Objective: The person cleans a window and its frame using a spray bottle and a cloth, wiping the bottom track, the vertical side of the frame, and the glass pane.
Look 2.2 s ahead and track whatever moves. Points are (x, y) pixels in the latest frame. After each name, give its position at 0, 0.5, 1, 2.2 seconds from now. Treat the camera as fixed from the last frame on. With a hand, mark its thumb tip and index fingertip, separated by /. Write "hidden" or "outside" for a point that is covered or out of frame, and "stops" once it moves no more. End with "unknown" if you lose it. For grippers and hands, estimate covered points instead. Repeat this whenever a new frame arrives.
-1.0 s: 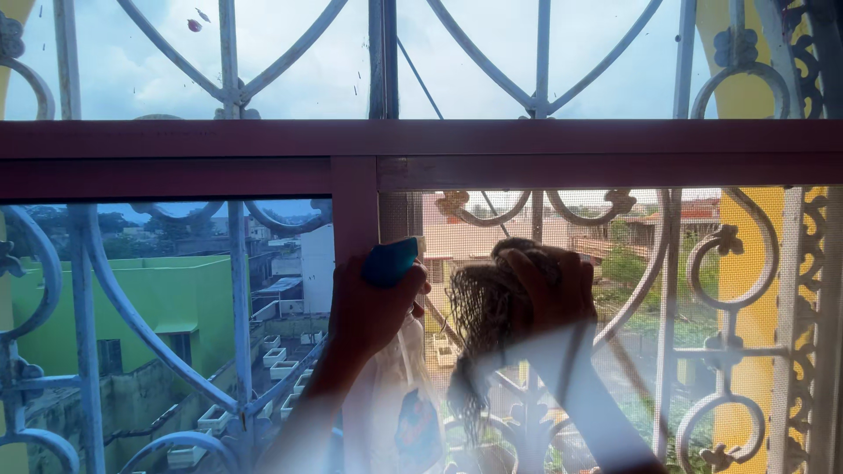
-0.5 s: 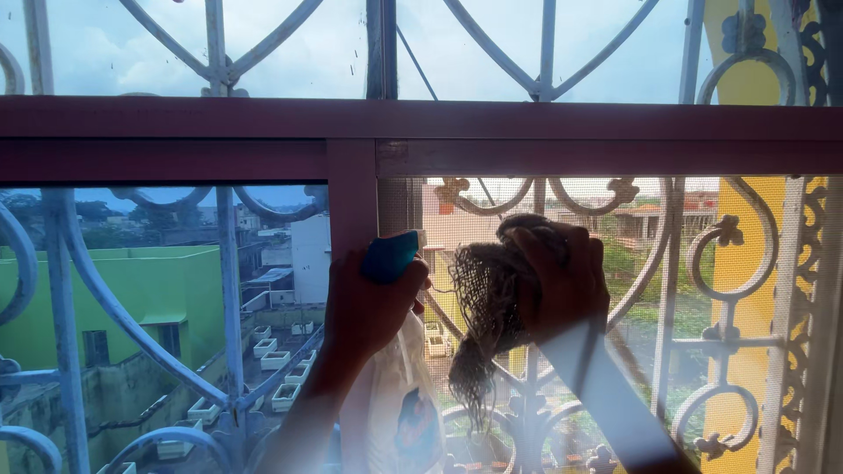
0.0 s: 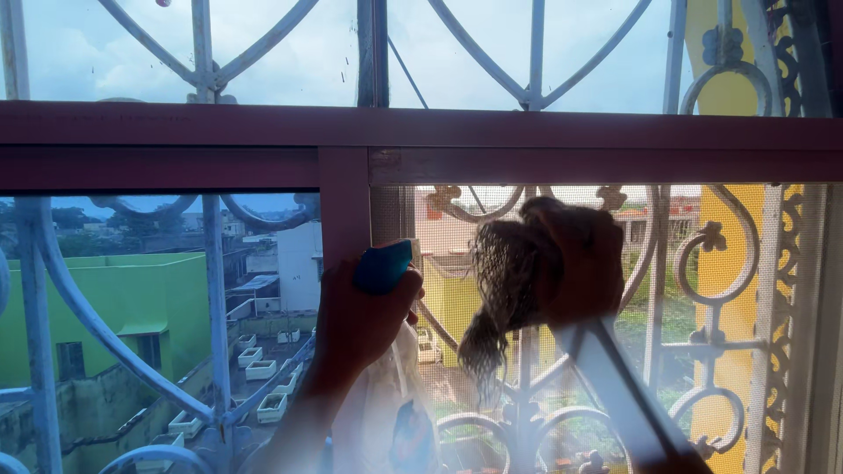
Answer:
clear spray bottle with blue nozzle: (393, 365) (388, 371) (362, 459) (338, 449)
grey frayed cloth: (508, 279) (512, 320) (507, 384) (393, 343)
left hand: (414, 273)/(409, 282) (408, 278)/(405, 288) (383, 356)/(383, 370) (364, 392)/(360, 383)
right hand: (539, 257)/(537, 221) (544, 299)/(539, 259) (522, 369)/(519, 319) (406, 321)/(396, 277)

